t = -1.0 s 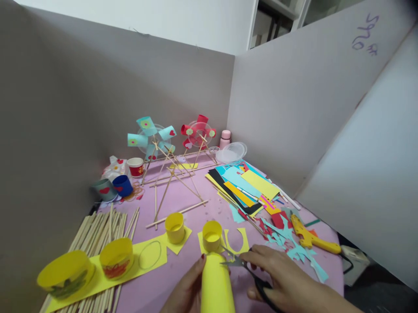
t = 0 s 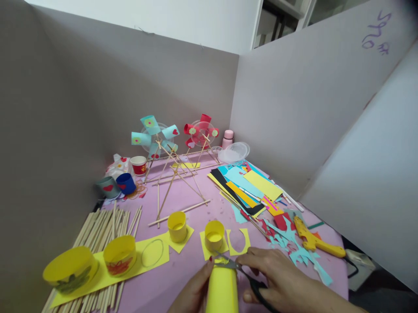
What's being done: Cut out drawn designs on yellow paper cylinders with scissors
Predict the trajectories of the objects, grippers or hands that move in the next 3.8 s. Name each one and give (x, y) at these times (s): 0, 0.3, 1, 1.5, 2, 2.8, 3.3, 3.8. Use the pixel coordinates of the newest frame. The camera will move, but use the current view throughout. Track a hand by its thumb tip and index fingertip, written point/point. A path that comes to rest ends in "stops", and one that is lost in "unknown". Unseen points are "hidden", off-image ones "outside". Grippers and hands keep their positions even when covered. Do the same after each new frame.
black-handled scissors: (244, 273) (245, 271) (247, 272) (244, 270) (243, 270) (250, 274) (249, 270) (250, 267)
right hand: (246, 303)/(234, 271) (241, 303)/(241, 280) (246, 303)/(248, 286) (247, 292)/(237, 271) (246, 296)/(234, 271) (248, 299)/(250, 288) (264, 285)/(242, 275) (259, 285)/(238, 262)

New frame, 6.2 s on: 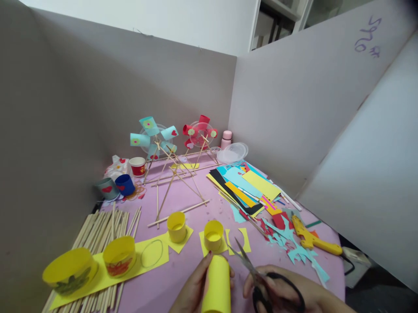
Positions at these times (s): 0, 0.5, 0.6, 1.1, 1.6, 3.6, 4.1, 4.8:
black-handled scissors: (256, 276) (258, 282) (257, 281) (252, 271) (244, 274) stops
left hand: (217, 254)/(227, 267) (221, 255)/(239, 265) (219, 254)/(235, 264) (218, 256)/(233, 267) (219, 255)/(233, 260) (219, 256)/(231, 263) stops
right hand: (269, 286)/(250, 302) (267, 266)/(242, 299) (272, 265)/(246, 303) (247, 302)/(237, 272) (247, 299)/(235, 273) (247, 298)/(238, 279) (246, 301)/(240, 279) (244, 299)/(244, 287)

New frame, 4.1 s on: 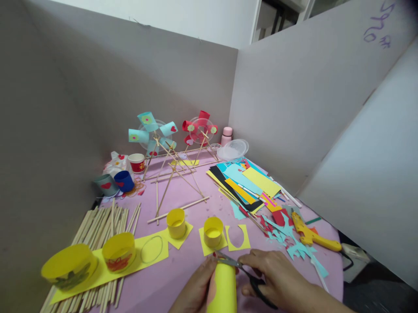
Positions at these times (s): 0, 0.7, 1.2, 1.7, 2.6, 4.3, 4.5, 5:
tall yellow paper cylinder: (222, 288) (220, 286) (219, 286) (219, 286) (222, 288) (219, 288) (225, 297) (216, 287)
black-handled scissors: (245, 270) (244, 270) (243, 270) (248, 263) (246, 266) (263, 279) (260, 285) (261, 266)
left hand: (220, 255)/(230, 259) (217, 252)/(228, 260) (215, 250)/(228, 260) (217, 249)/(229, 262) (223, 252)/(229, 254) (224, 255)/(236, 259) (234, 266)/(253, 294) (221, 252)/(232, 252)
right hand: (245, 297)/(239, 275) (243, 295)/(244, 283) (243, 298)/(238, 277) (240, 281)/(240, 273) (252, 283)/(238, 261) (269, 265)/(260, 299) (272, 270)/(244, 303) (262, 282)/(242, 274)

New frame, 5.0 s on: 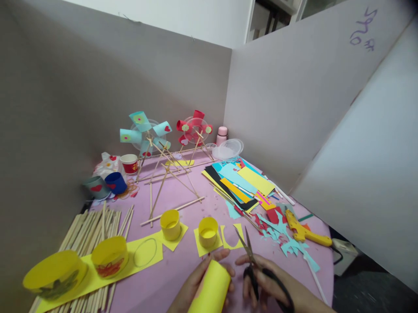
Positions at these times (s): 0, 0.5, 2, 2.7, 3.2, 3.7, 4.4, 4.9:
tall yellow paper cylinder: (210, 289) (210, 280) (217, 287) (217, 287) (224, 282) (231, 275) (239, 274) (237, 281)
black-handled scissors: (255, 265) (249, 268) (241, 271) (240, 268) (246, 267) (256, 264) (263, 260) (256, 256)
left hand: (215, 253)/(226, 253) (209, 249)/(219, 252) (215, 253)/(227, 260) (216, 255)/(226, 260) (211, 256)/(214, 249) unknown
right hand: (255, 282)/(236, 274) (242, 292)/(236, 260) (241, 287)/(238, 270) (248, 281)/(235, 266) (238, 278)/(232, 271) (246, 269)/(242, 263) (259, 276)/(245, 264) (250, 269)/(239, 258)

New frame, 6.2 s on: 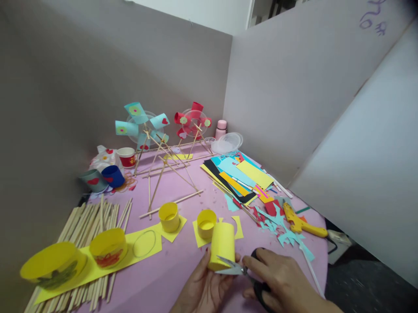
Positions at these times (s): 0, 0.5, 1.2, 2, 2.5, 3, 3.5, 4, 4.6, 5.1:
right hand: (251, 293)/(242, 270) (248, 300)/(242, 271) (246, 300)/(245, 273) (249, 285)/(246, 265) (248, 292)/(244, 268) (247, 294)/(245, 271) (246, 291)/(246, 272) (250, 285)/(248, 274) (255, 281)/(246, 266) (252, 285)/(247, 270)

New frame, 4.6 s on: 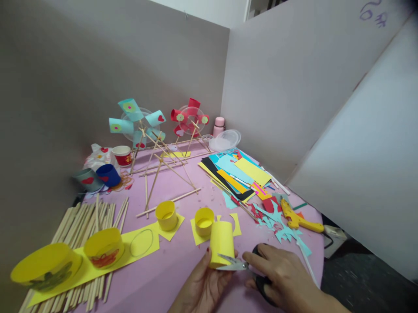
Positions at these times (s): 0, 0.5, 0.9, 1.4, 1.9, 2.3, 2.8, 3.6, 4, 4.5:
tall yellow paper cylinder: (221, 245) (221, 245) (222, 245) (223, 249) (223, 256) (227, 256) (221, 256) stops
black-handled scissors: (249, 270) (249, 270) (250, 271) (252, 266) (251, 268) (251, 265) (250, 279) stops
left hand: (215, 248)/(229, 246) (214, 249)/(228, 246) (216, 249)/(228, 246) (218, 256)/(224, 245) (225, 269)/(233, 253) (220, 256)/(234, 251) (214, 254)/(229, 249) (217, 251)/(232, 250) stops
right hand: (253, 277)/(244, 263) (249, 282)/(244, 267) (251, 282)/(246, 270) (242, 287)/(239, 264) (241, 287)/(237, 267) (241, 282)/(240, 267) (252, 304)/(246, 275) (248, 299)/(243, 276) (247, 299)/(247, 282) (249, 296)/(245, 276)

